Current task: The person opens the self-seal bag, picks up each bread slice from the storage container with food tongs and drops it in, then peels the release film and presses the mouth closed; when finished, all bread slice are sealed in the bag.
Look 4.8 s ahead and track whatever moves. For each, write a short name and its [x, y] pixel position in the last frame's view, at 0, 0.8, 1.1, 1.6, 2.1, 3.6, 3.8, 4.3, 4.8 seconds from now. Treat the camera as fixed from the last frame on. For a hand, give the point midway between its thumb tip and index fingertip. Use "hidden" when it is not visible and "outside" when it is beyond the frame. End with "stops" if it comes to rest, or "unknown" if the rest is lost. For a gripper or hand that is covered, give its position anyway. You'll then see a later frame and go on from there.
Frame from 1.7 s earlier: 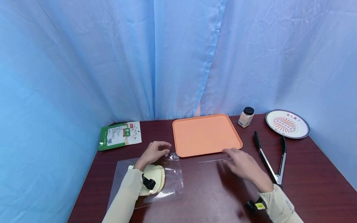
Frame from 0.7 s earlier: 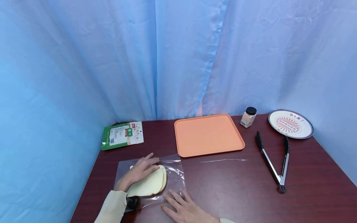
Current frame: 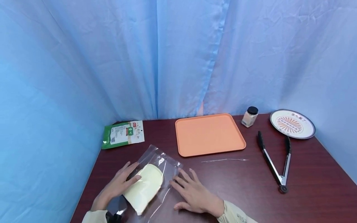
clear self-seal bag with bread slices: [144, 187] [149, 189] [149, 189] [149, 189] [149, 187] [152, 167] [152, 168] [147, 182] [158, 200]
left hand: [143, 168] [140, 186] [129, 172] [135, 174] [132, 173] [124, 166] [124, 165] [116, 179] [134, 187]
right hand: [174, 192] [172, 171] [177, 163] [173, 167] [173, 166] [175, 154] [176, 153] [179, 166] [182, 175]

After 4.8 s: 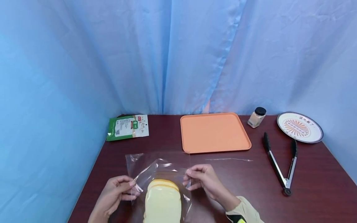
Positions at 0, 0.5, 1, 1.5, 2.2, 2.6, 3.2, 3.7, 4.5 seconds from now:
clear self-seal bag with bread slices: [162, 196] [160, 182] [159, 171] stops
left hand: [138, 182] [144, 162] [145, 154] [147, 146] [148, 140] [146, 140] stops
right hand: [188, 172] [184, 158] [182, 151] [181, 143] [181, 141] stops

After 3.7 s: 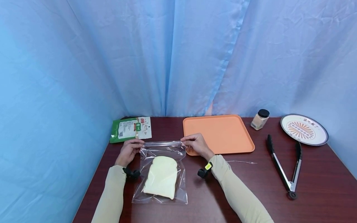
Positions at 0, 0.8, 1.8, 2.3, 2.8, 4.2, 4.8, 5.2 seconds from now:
right hand: [185, 140] [186, 141] [184, 142] [185, 142] [187, 141] [150, 143] [156, 141] [164, 143]

